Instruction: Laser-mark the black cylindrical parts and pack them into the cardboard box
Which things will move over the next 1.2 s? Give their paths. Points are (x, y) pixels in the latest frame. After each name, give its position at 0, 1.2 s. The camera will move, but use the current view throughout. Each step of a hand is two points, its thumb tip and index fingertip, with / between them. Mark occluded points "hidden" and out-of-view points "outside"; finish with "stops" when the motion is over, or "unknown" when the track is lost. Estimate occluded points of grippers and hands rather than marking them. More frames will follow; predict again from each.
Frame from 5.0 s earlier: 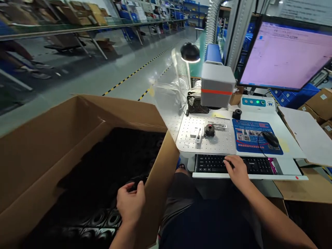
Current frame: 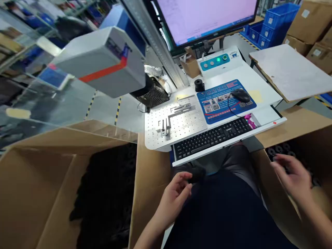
black cylindrical part: (194, 176) (179, 122)
left hand: (191, 182)/(191, 177) (112, 209)/(112, 207)
right hand: (274, 166)/(277, 158) (177, 128)/(179, 116)

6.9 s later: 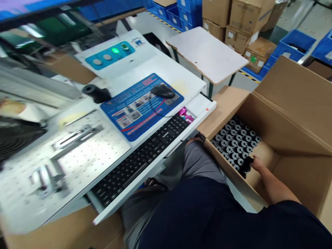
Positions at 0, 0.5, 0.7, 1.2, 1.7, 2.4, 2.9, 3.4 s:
black cylindrical part: hidden outside outside (48, 232) (48, 167) (53, 164) (42, 170) (42, 170)

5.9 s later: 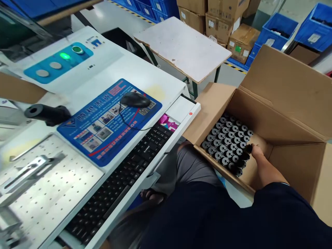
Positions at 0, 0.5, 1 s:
right hand: (252, 151)/(251, 147) (249, 150)/(251, 144) (183, 174)/(180, 156)

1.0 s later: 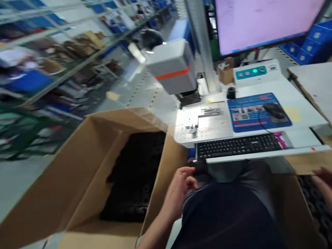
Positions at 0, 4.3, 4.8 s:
black cylindrical part: (198, 167) (200, 118) hidden
left hand: (183, 171)/(192, 172) (138, 194)/(137, 198) (124, 196)/(127, 199)
right hand: (295, 180)/(299, 165) (196, 121)/(202, 116) unknown

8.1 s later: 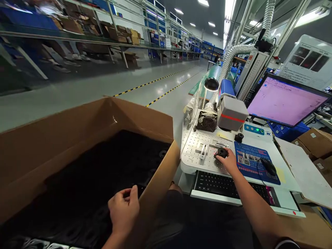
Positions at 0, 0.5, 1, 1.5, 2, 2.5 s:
black cylindrical part: (222, 153) (215, 150) stops
left hand: (136, 187)/(131, 194) (140, 185)/(136, 191) (138, 186)/(136, 191) (139, 185)/(136, 192) (139, 186)/(135, 193) (142, 185)/(137, 191)
right hand: (218, 156)/(223, 149) (214, 153)/(218, 145) (213, 152)/(219, 145) (214, 154)/(221, 147) (219, 157)/(226, 150) (221, 195)/(221, 182)

